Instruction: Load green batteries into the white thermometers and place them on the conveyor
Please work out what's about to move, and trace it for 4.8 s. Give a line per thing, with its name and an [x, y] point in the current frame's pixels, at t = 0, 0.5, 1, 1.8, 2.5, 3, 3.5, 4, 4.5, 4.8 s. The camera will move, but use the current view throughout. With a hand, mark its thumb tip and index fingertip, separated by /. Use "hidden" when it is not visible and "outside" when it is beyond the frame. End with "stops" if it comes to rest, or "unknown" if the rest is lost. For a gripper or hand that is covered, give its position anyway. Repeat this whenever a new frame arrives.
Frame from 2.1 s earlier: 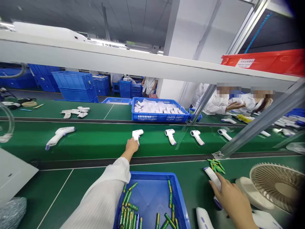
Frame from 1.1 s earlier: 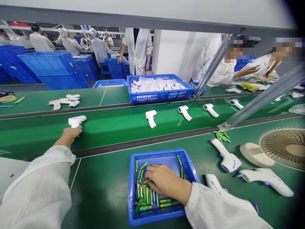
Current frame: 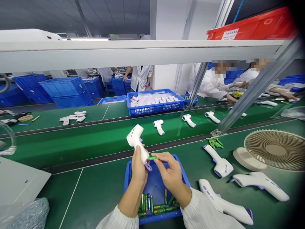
white thermometer: [138, 143] [141, 146] [133, 148] [138, 148] [140, 151] [137, 147] [135, 124] [138, 128] stops
white thermometer: [220, 163] [220, 163] [220, 163] [220, 163] [220, 163] [220, 163] [213, 156] [156, 143] [140, 141] [146, 139]
green battery: [152, 158] [143, 159] [140, 156] hidden hidden hidden hidden hidden hidden hidden
left hand: [141, 146]/[144, 146] [141, 145]/[147, 150] [133, 147]/[139, 148] [142, 145]/[149, 147] [146, 148]/[151, 152] [146, 144]/[149, 152] [142, 128]/[140, 127] [155, 138]/[161, 140] [140, 138]/[143, 140] [147, 138]/[153, 142]
right hand: [157, 160]/[155, 158] [149, 169]/[142, 162] [148, 206]/[150, 196] [153, 160]/[150, 156] [148, 167]/[149, 153] [149, 159]/[147, 157] [214, 154]/[214, 151] [174, 164]/[167, 154] [153, 185]/[151, 186] [175, 151]/[173, 146]

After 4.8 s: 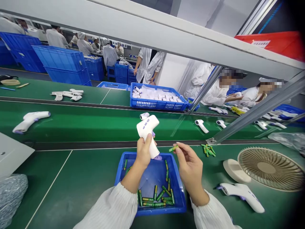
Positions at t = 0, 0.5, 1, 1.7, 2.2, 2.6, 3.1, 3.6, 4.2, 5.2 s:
white thermometer: [149, 134] [150, 136] [148, 137] [150, 139] [152, 140] [149, 138] [135, 123] [167, 120] stops
white thermometer: [30, 120] [30, 120] [30, 120] [30, 120] [30, 120] [30, 120] [30, 120] [100, 114] [146, 136] [140, 136]
green battery: [173, 149] [156, 154] [150, 147] [154, 150] hidden hidden hidden hidden hidden hidden
green battery: hidden hidden hidden [161, 153] [155, 150] hidden hidden hidden hidden hidden
green battery: hidden hidden hidden hidden hidden hidden hidden hidden [164, 162] [147, 143]
left hand: [151, 133]/[155, 138] [146, 132]/[153, 139] [143, 133]/[149, 139] [146, 133]/[152, 140] [147, 134]/[153, 141] [147, 135]/[151, 143] [131, 120]/[128, 120] [102, 115]/[102, 119] [147, 130]/[148, 134] [143, 129]/[147, 136]
right hand: [177, 151]/[176, 146] [160, 160]/[155, 158] [156, 180]/[154, 181] [165, 156]/[162, 152] [158, 160]/[156, 143] [153, 152]/[152, 151] [161, 189]/[160, 186] [145, 179]/[145, 175] [161, 163]/[157, 157] [147, 190]/[145, 191]

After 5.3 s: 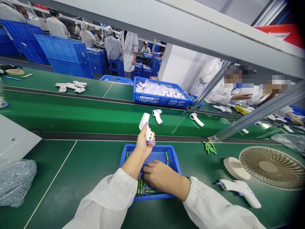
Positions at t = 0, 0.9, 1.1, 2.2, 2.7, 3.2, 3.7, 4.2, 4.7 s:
white thermometer: [147, 127] [152, 128] [152, 127] [168, 116] stops
white thermometer: [241, 189] [241, 189] [241, 189] [249, 188] [176, 132] [154, 124] [155, 126] [149, 127] [146, 127]
green battery: hidden hidden hidden hidden hidden hidden [165, 145] [152, 137] [150, 135]
left hand: [147, 123]/[150, 130] [154, 125]/[155, 136] [154, 126]/[156, 137] [162, 119]/[158, 117] [170, 133]/[171, 136] [157, 124]/[156, 128] [157, 124]/[158, 130] [148, 124]/[153, 129] [144, 124]/[149, 128]
right hand: [148, 180]/[147, 182] [161, 145]/[157, 138] [157, 148]/[157, 136] [235, 191]/[223, 175] [183, 159]/[174, 148] [163, 185]/[166, 177] [166, 151]/[166, 151] [163, 148]/[165, 154] [153, 179]/[150, 176]

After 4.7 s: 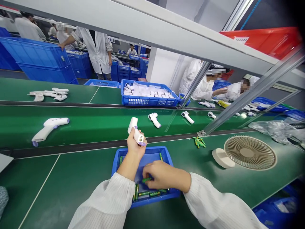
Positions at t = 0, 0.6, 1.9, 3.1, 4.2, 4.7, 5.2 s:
white thermometer: [136, 131] [139, 133] [166, 118] stops
white thermometer: [49, 128] [49, 128] [49, 128] [133, 132] [129, 133] [133, 133] [135, 131]
green battery: [147, 180] [146, 140] hidden hidden hidden hidden hidden
green battery: hidden hidden hidden [143, 145] [137, 141] hidden hidden
green battery: hidden hidden hidden hidden [145, 156] [142, 144] hidden
left hand: [134, 128]/[140, 131] [138, 127]/[143, 133] [116, 120]/[114, 120] [135, 127]/[140, 135] [129, 127]/[136, 133] [136, 128]/[141, 137] [142, 129]/[143, 140]
right hand: [148, 183]/[144, 181] [151, 144]/[146, 145] [150, 146]/[145, 144] [147, 148]/[144, 145] [146, 157]/[140, 153] [147, 147]/[141, 145] [145, 145]/[143, 144]

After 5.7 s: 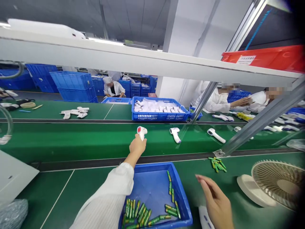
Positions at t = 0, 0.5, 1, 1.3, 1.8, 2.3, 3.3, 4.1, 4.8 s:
white thermometer: [142, 133] [174, 139] stops
white thermometer: [205, 218] [205, 218] [192, 179] [137, 153] [141, 157] [147, 161] [152, 160] [152, 163] [142, 134]
green battery: hidden hidden hidden hidden [170, 176] [155, 186] hidden hidden hidden
left hand: [147, 139]/[142, 139] [163, 145]/[159, 141] [189, 194]/[185, 186] [145, 154]/[149, 155] [144, 154]/[150, 156] [148, 156]/[156, 161] [150, 155]/[156, 161] [149, 158]/[154, 165] [141, 134]/[141, 135]
right hand: [203, 184]/[199, 180] [242, 221]/[234, 211] [209, 211]/[211, 191] [173, 205]/[170, 206] [166, 181]/[163, 177] [158, 190]/[152, 188] [161, 176]/[162, 160] [156, 175]/[154, 174] [151, 188]/[148, 186]

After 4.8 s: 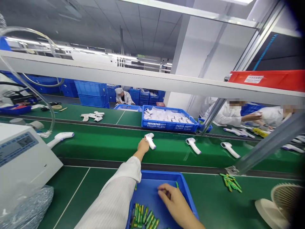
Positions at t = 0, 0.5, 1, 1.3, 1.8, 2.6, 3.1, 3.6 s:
white thermometer: [150, 141] [163, 141] stops
white thermometer: [60, 137] [78, 132] [124, 139] [178, 147] [193, 181] [191, 179] [180, 173] [168, 170]
green battery: hidden hidden [152, 211] [153, 215] [155, 203] [159, 181] [152, 179] hidden
green battery: hidden hidden hidden hidden hidden hidden [156, 195] [157, 181]
left hand: [151, 140]/[150, 141] [94, 135]/[90, 134] unknown

